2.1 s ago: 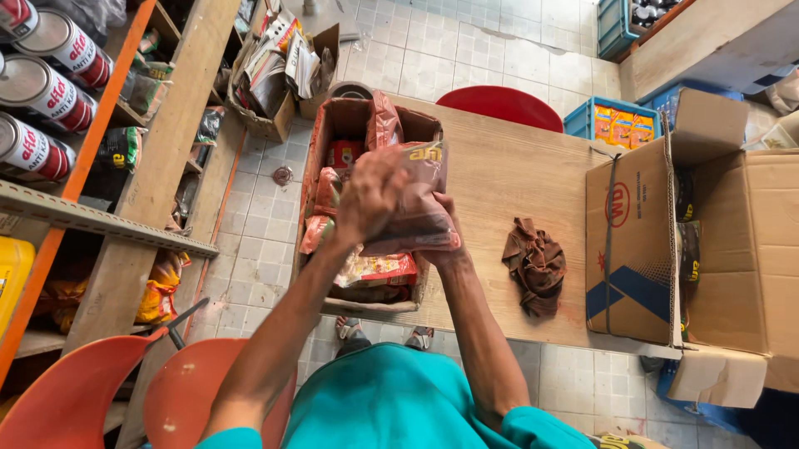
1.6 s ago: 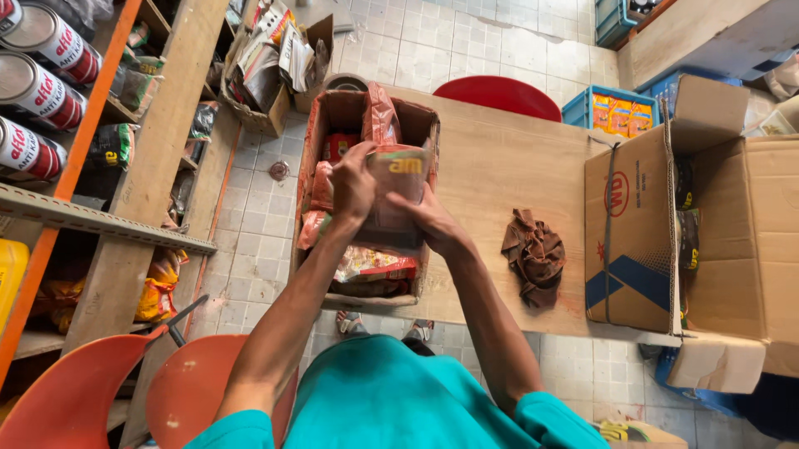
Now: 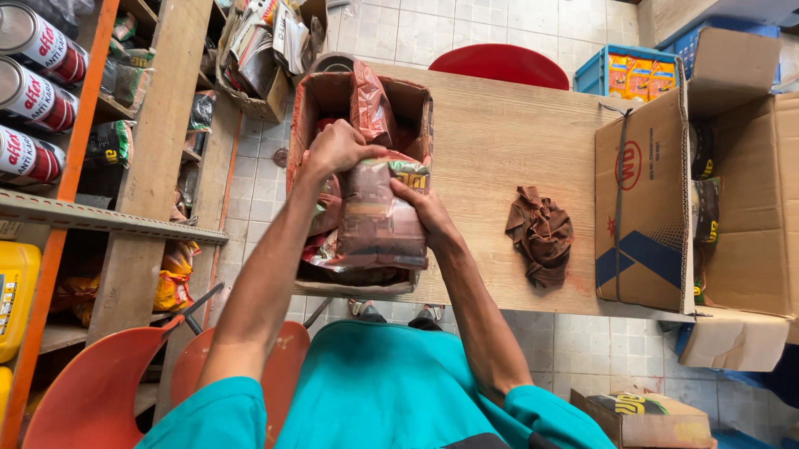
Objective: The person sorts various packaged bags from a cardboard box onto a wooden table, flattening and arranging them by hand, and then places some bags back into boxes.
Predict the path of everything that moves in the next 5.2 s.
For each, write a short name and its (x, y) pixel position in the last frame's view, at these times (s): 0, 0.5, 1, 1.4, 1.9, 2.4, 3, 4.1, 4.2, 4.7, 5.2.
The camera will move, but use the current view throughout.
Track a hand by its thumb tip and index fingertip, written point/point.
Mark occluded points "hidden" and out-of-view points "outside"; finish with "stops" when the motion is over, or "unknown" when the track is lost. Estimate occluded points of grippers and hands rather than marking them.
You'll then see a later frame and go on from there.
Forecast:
dark plastic pouch with green top and yellow logo: (385, 215) (379, 184) (370, 167) (428, 164) (506, 221) (492, 227) (482, 229) (478, 229) (473, 233) (476, 230) (482, 225)
brown cloth rag: (539, 236) (539, 236) (539, 236) (539, 236) (539, 236) (543, 232) (500, 231) (494, 207) (486, 207) (488, 212) (491, 220)
left hand: (390, 160)/(375, 163) (381, 172)/(360, 172) (384, 188)/(355, 174) (429, 184)/(386, 147) (502, 215)/(503, 191) (508, 245)/(486, 207) (496, 254)/(479, 215) (486, 268)/(476, 223) (486, 274)/(463, 236) (481, 274)/(466, 227) (478, 260)/(472, 226)
right hand: (382, 185)/(388, 186) (404, 144)/(398, 148) (381, 162)/(388, 151) (423, 189)/(450, 161) (516, 224)/(521, 210) (534, 239)/(555, 218) (492, 230)/(512, 216) (481, 209)/(485, 191) (465, 202)/(464, 190) (481, 217)/(476, 205) (483, 239)/(494, 216)

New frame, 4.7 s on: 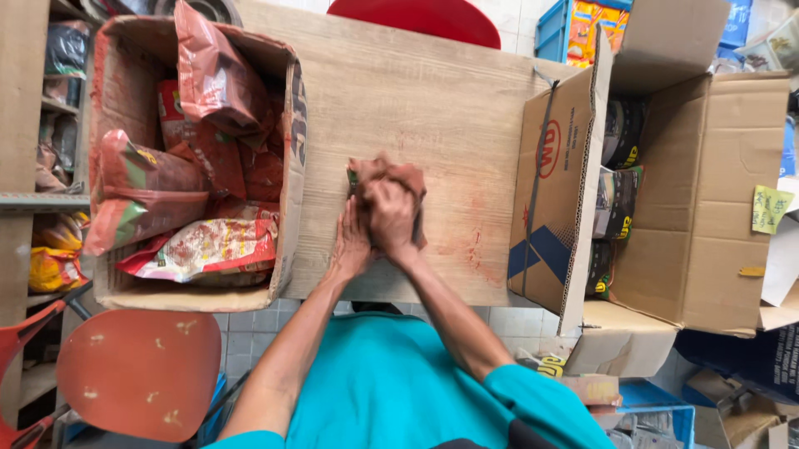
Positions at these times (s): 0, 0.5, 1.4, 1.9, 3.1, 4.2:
brown cloth rag: (390, 193) (392, 202) (379, 211) (377, 226) (412, 202) (416, 179)
left hand: (384, 260)/(365, 210) (379, 247)/(369, 210) (371, 245)/(365, 214) (360, 262)/(355, 230) (363, 264)/(377, 184) (395, 244)/(407, 226)
right hand: (374, 202)/(368, 188) (376, 227)/(386, 203) (353, 230)/(351, 212) (361, 255)/(356, 242) (412, 208)/(413, 188) (409, 185)/(408, 168)

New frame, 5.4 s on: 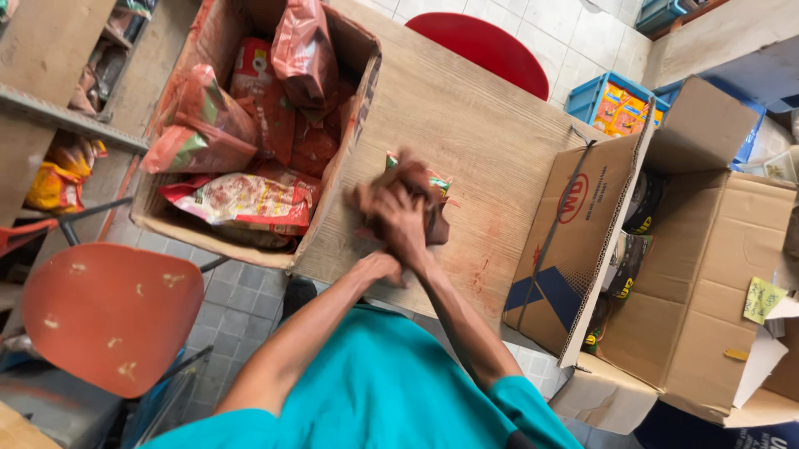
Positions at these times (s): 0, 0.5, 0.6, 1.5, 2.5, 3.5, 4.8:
brown cloth rag: (406, 203) (419, 222) (417, 231) (413, 234) (442, 206) (433, 181) (474, 260)
left hand: (399, 281)/(397, 273) (427, 178)/(435, 173) (430, 188)/(439, 179) (437, 197)/(436, 160) (419, 217)/(418, 181) (412, 214)/(405, 173) (426, 232)/(432, 236)
right hand: (373, 222)/(372, 213) (390, 231)/(389, 219) (385, 251)/(376, 240) (392, 247)/(385, 242) (433, 202)/(443, 184) (423, 174)/(416, 159) (414, 235)/(434, 235)

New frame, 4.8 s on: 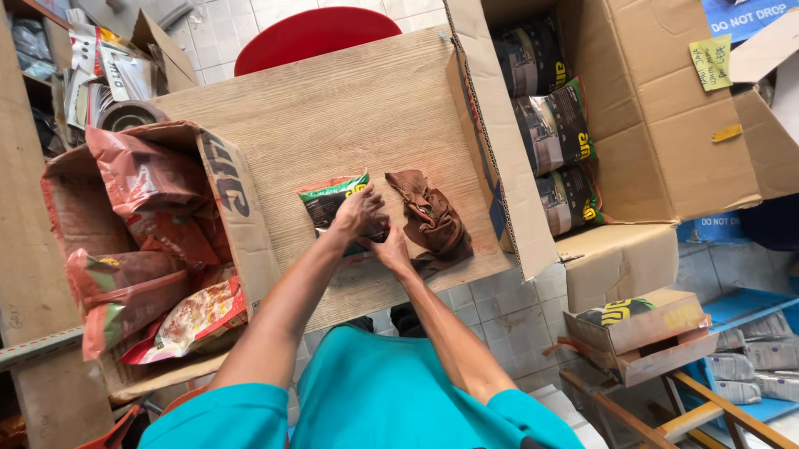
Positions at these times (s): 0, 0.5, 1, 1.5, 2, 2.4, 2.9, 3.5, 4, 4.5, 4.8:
dark plastic pouch with green top and yellow logo: (342, 215) (354, 217) (357, 225) (348, 228) stops
brown cloth rag: (432, 221) (432, 221) (432, 221) (422, 201) (368, 198) (378, 206) (376, 211) (382, 187) (366, 196) (366, 221) (367, 201)
left hand: (372, 228)/(382, 227) (380, 217)/(377, 221) (340, 240)/(343, 240) (374, 260)/(340, 220) (378, 262)/(349, 213) (377, 261)/(348, 212) (378, 261)/(347, 212) (377, 260)/(346, 213) (377, 258)/(345, 212) (374, 257)/(349, 215) (376, 278)/(347, 209)
right hand: (352, 244)/(378, 227) (367, 235)/(376, 227) (326, 291)/(329, 277) (419, 199)/(422, 183) (351, 210)/(361, 202) (358, 215)/(363, 205) (352, 220)/(357, 209) (351, 195)/(352, 186) (348, 199)/(352, 192) (340, 231)/(337, 213) (346, 205)/(350, 189)

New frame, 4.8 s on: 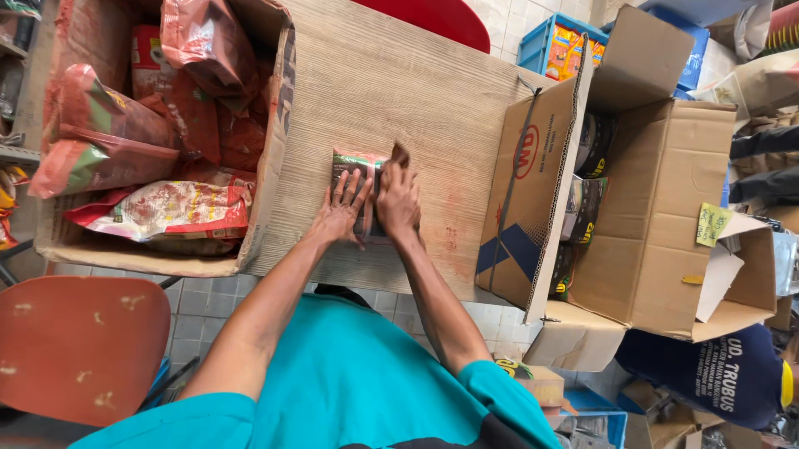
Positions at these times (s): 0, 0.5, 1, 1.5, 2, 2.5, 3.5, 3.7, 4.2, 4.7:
brown cloth rag: (398, 185) (407, 236) (401, 231) (400, 243) (409, 257) (396, 238) (397, 208) (404, 217) (416, 229) (387, 197)
left hand: (366, 257)/(376, 182) (359, 259)/(374, 188) (359, 254)/(372, 190) (358, 257)/(376, 189) (364, 256)/(375, 189) (355, 257)/(369, 199) (356, 247)/(372, 192) (359, 254)/(374, 193) (381, 257)/(385, 245) (388, 259)/(409, 238)
right hand: (381, 179)/(392, 167) (392, 228)/(399, 202) (377, 224)/(383, 206) (377, 246)/(378, 225) (386, 270)/(380, 261) (370, 234)/(381, 223) (371, 208)/(378, 198) (379, 217)/(382, 210) (403, 221)/(403, 207) (362, 203)/(362, 203)

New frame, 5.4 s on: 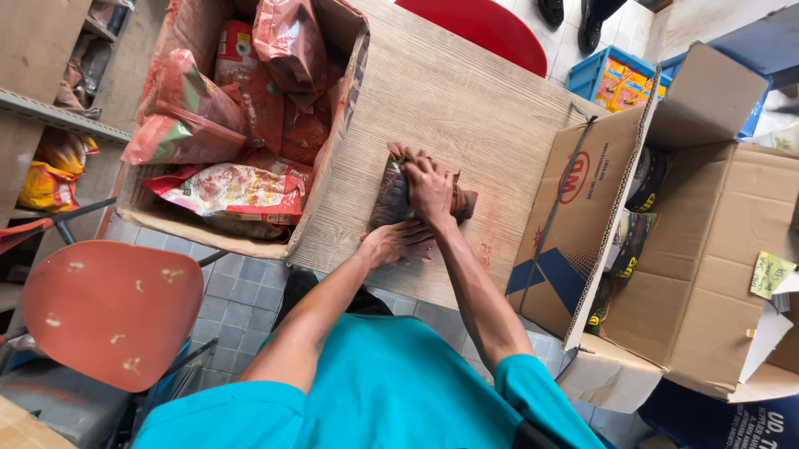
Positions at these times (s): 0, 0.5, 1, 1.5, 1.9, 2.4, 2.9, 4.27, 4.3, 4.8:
brown cloth rag: (437, 190) (433, 189) (429, 184) (421, 182) (427, 179) (438, 183) (440, 167) (414, 201) (410, 207) (410, 221)
left hand: (420, 273)/(425, 252) (427, 274)/(432, 257) (418, 280)/(439, 250) (417, 282)/(446, 249) (409, 272)/(441, 247) (407, 258)/(431, 230) (408, 260)/(433, 230) (423, 255)/(429, 247) (420, 256)/(426, 250) (433, 266)/(428, 266)
right hand: (402, 175)/(402, 172) (397, 177)/(394, 170) (391, 172)/(390, 169) (378, 173)/(381, 177) (394, 163)/(393, 161) (399, 168)/(397, 167) (407, 148)/(411, 147) (384, 206)/(377, 192) (382, 214)/(374, 199) (374, 252)/(370, 246)

